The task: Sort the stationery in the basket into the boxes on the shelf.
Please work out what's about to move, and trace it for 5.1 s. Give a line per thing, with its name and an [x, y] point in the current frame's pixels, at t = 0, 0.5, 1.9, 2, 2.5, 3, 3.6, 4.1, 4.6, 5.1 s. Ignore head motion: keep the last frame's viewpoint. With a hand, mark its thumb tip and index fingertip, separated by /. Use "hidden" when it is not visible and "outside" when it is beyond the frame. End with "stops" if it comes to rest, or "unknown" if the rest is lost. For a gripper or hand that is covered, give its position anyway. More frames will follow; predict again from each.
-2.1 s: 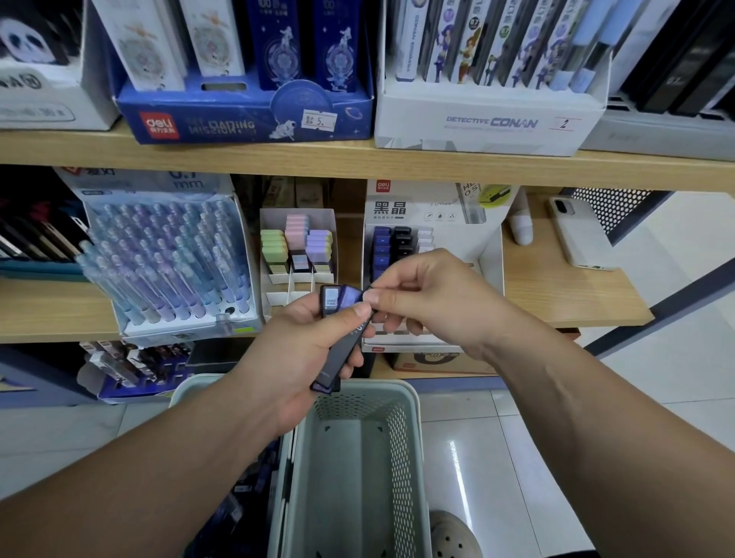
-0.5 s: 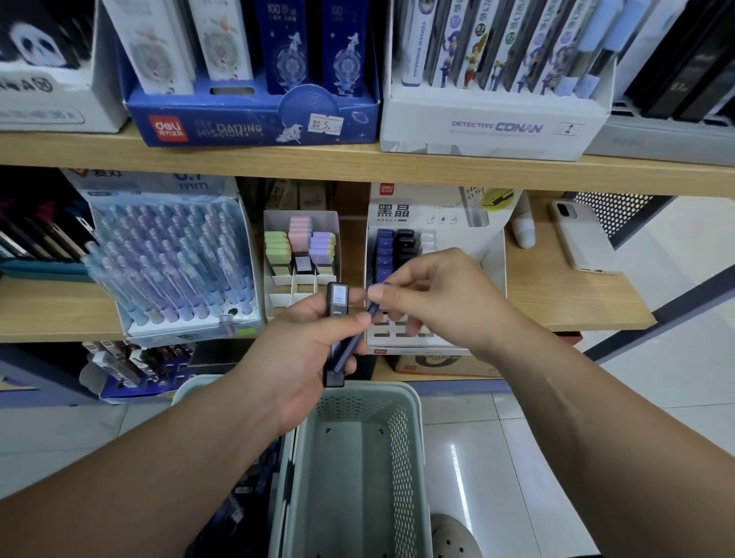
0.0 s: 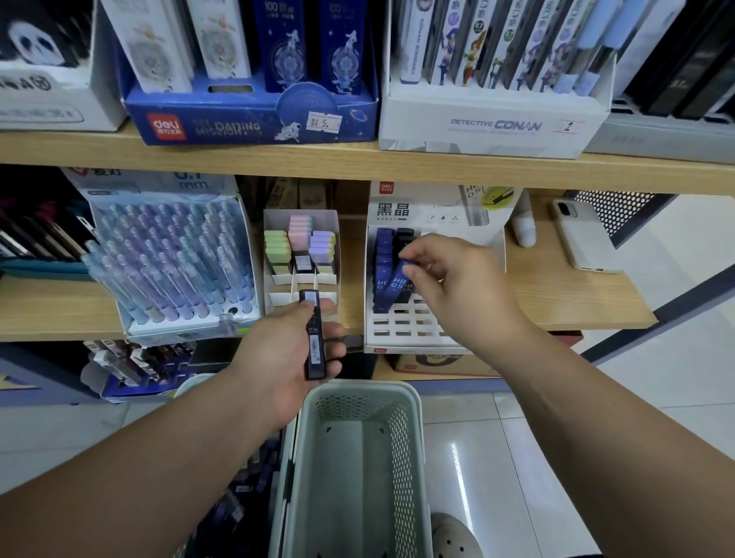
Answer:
black pencil lead case: [312, 335] [323, 325] [420, 276] [418, 280] [405, 295] [408, 293] [412, 292] hidden hidden hidden
left hand: [308, 302]/[336, 304] [319, 308]/[352, 312] [365, 328]/[361, 313] [366, 338]/[363, 321] [362, 334]/[368, 326] [308, 348]/[312, 346] [126, 483]/[126, 487] [137, 503]/[153, 499] [151, 506]/[161, 493] [151, 506]/[161, 494]
right hand: [410, 268]/[402, 258] [402, 271]/[390, 256] [443, 255]/[445, 248] [436, 262]/[433, 256] [414, 285]/[408, 278] [394, 300]/[397, 294] [252, 486]/[262, 457] [223, 448]/[249, 414] [231, 458]/[260, 417] [217, 478]/[265, 434]

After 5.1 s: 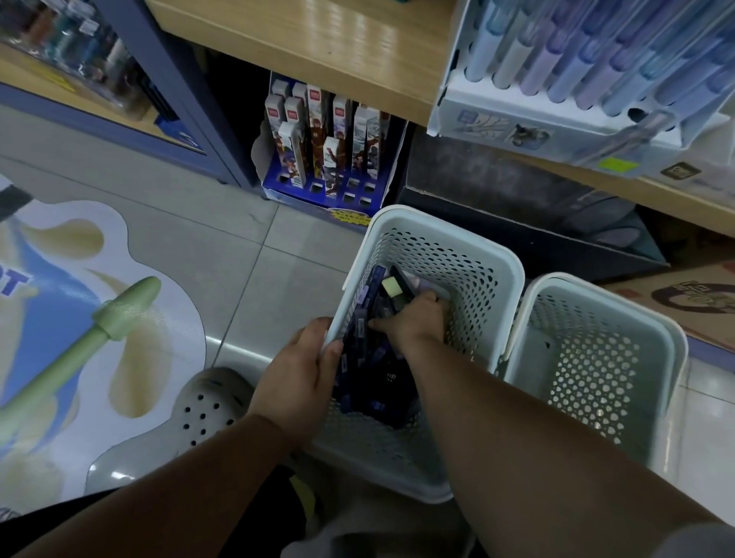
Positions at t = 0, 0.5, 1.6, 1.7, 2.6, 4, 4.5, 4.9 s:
bunch of assorted lead cases: [396, 297] [391, 295] [389, 309] [388, 309] [387, 315] [451, 358] outside outside
pink-capped lead case: hidden hidden hidden hidden [383, 279] [424, 303] outside outside
purple-capped lead case: hidden hidden hidden hidden hidden [446, 300] outside outside
left hand: [337, 340]/[340, 328] [338, 340]/[341, 330] [338, 340]/[341, 328] [338, 341]/[341, 329] [338, 341]/[340, 327] [434, 277]/[414, 269] outside outside
right hand: [366, 323]/[415, 297] [369, 305]/[403, 294] [365, 307]/[377, 298] [363, 304]/[372, 299] [361, 304]/[371, 303] [411, 342]/[414, 323] outside outside

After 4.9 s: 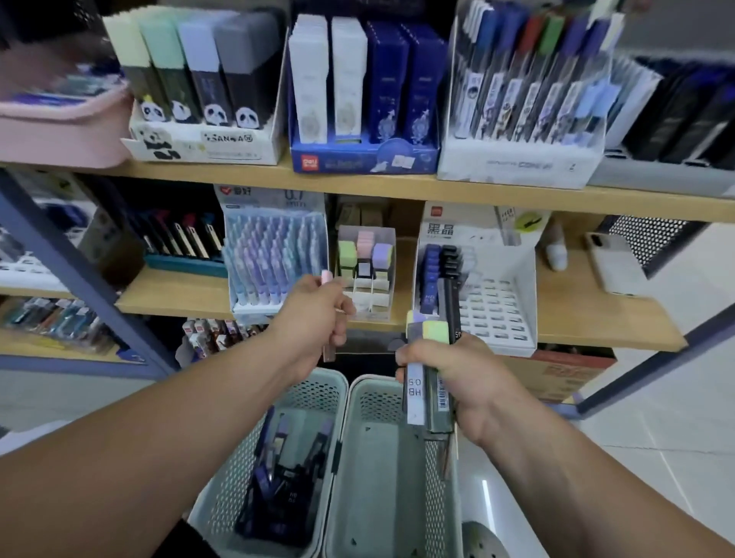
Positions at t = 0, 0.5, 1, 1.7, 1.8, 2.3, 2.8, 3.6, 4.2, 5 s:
bunch of assorted lead cases: [433, 374] [446, 341] [448, 349] [444, 345] [442, 343] [437, 341] [441, 340] [414, 345] [434, 345] [438, 342]
pink-capped lead case: [327, 315] [374, 276] [363, 255] [364, 262] [365, 263] [366, 254] stops
purple-capped lead case: [415, 320] [427, 290] [430, 296] [426, 292] [424, 290] [419, 291] [427, 290] [390, 329] [397, 319] [378, 243]
translucent white HB lead case: [415, 380] [431, 346] [434, 353] [429, 349] [428, 346] [424, 346] [428, 345] [402, 350] [420, 347] [423, 345]
pink-capped lead case: [443, 454] [453, 405] [458, 413] [451, 408] [448, 403] [443, 401] [442, 402] [413, 412] [423, 410] [433, 407]
left hand: [339, 283]/[340, 286] [381, 269]/[385, 271] [365, 245]/[363, 247] [364, 249]/[357, 249] [360, 247]/[354, 244] [362, 238]/[347, 228] [351, 247]/[350, 236] [396, 300]/[402, 301] [401, 296]/[391, 293] [372, 236]/[378, 236]
right hand: [397, 363]/[398, 353] [415, 329]/[412, 331] [415, 335]/[416, 331] [410, 331]/[410, 330] [407, 328]/[407, 326] [406, 331]/[404, 328] [410, 326]/[408, 323] [383, 333]/[376, 325] [400, 326]/[392, 326] [404, 324]/[408, 318]

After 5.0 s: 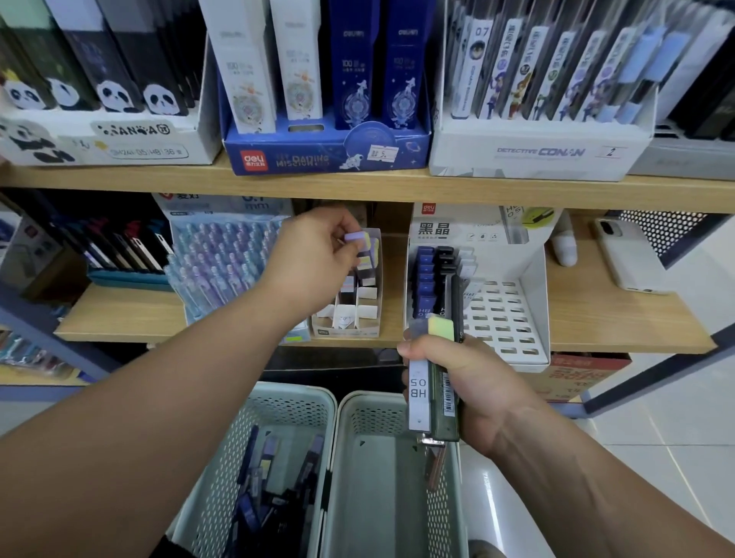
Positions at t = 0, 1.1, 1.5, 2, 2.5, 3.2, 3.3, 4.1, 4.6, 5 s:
bunch of assorted lead cases: [438, 377] [432, 383] [440, 380] [439, 384] [447, 380] [435, 363] [428, 365] [496, 364] [558, 372] [565, 369]
purple-capped lead case: [359, 253] [366, 258] [367, 260] [367, 257] [367, 258] [368, 267] stops
translucent white HB lead case: [419, 382] [413, 389] [422, 384] [421, 388] [427, 384] [411, 372] [408, 364] [440, 299] [479, 298] [481, 296]
blue pencil lead case: hidden hidden hidden hidden hidden hidden hidden [474, 369] [536, 376] [541, 370]
pink-capped lead case: [434, 465] [437, 467] [442, 464] [441, 469] [446, 464] [424, 441] [419, 442] [468, 437] [534, 449] [540, 447]
left hand: [352, 243]/[358, 243] [360, 252]/[350, 237] [354, 260]/[351, 241] [362, 256]/[352, 251] [363, 258]/[353, 256] [418, 367]/[403, 379] [416, 388]/[398, 386] [420, 323]/[414, 320] [471, 277]/[470, 281] [473, 276]/[471, 279]
right hand: [395, 356]/[399, 348] [391, 364]/[387, 354] [397, 362]/[401, 355] [398, 367]/[396, 355] [407, 362]/[407, 354] [401, 333]/[408, 328] [394, 331]/[407, 330] [465, 324]/[472, 323] [529, 332]/[536, 336] [538, 327]/[539, 329]

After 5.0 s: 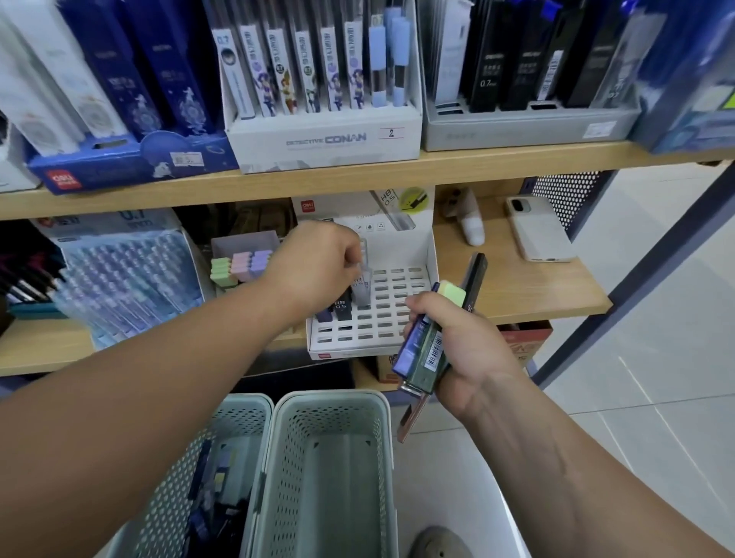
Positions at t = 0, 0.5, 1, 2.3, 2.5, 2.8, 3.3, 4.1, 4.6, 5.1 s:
bunch of assorted lead cases: [433, 341] [430, 341] [420, 338] [392, 344] [400, 345] [407, 342] [410, 343] [387, 325] [333, 323] [341, 316]
blue pencil lead case: [411, 345] [408, 346] [400, 333] [294, 311] [308, 307] [315, 301] [318, 307] [309, 310] stops
pink-capped lead case: [410, 418] [407, 419] [398, 411] [370, 419] [377, 419] [382, 415] [385, 415] [339, 395] [291, 396] [245, 388]
left hand: [355, 265]/[352, 268] [360, 273]/[357, 277] [398, 358]/[392, 359] [291, 306]/[292, 298] [305, 299]/[310, 295] [309, 288]/[316, 288] [314, 291]/[322, 287] [363, 411]/[364, 390] [288, 414]/[295, 408] [225, 412]/[234, 416]
right hand: [401, 304]/[412, 306] [397, 305]/[407, 309] [390, 291]/[401, 302] [358, 304]/[371, 310] [368, 305]/[379, 310] [376, 302]/[387, 309] [378, 303]/[390, 308] [361, 276]/[372, 291] [306, 280]/[311, 293] [317, 279]/[323, 286]

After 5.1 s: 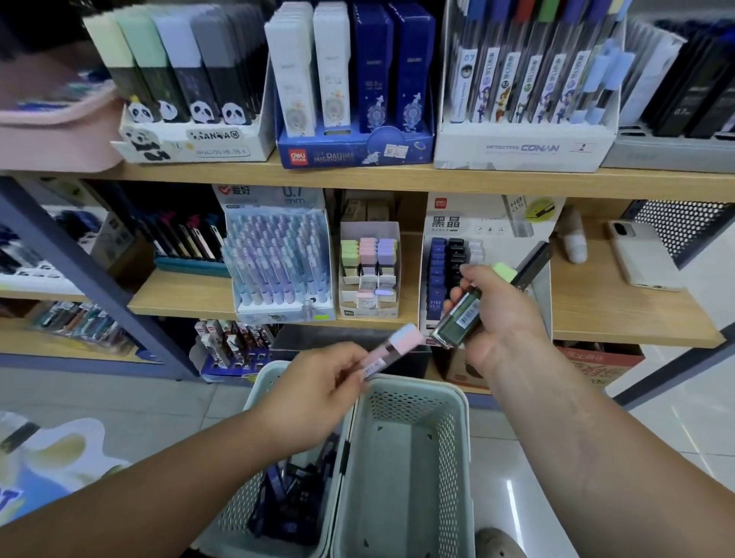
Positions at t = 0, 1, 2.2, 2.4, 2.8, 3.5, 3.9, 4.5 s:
bunch of assorted lead cases: [473, 306] [436, 336] [460, 346] [465, 345] [469, 346] [450, 349] [446, 350] [452, 347]
pink-capped lead case: [385, 354] [403, 326] [369, 265] [371, 255] [370, 261] [370, 257] stops
pink-capped lead case: hidden [432, 284] [452, 295] [456, 294] [459, 294] [434, 303] [428, 303] [423, 316]
left hand: [362, 373]/[373, 377] [407, 358]/[413, 350] [368, 254]/[361, 257] [364, 243]/[364, 244] [360, 246]/[361, 248] [363, 269]/[359, 263] [369, 279]/[368, 267] [408, 290]/[421, 289]
right hand: [454, 270]/[460, 277] [395, 311]/[414, 304] [417, 314]/[436, 315] [423, 314]/[439, 313] [429, 315]/[437, 317] [412, 336]/[419, 323] [408, 339]/[413, 326] [410, 336]/[409, 320]

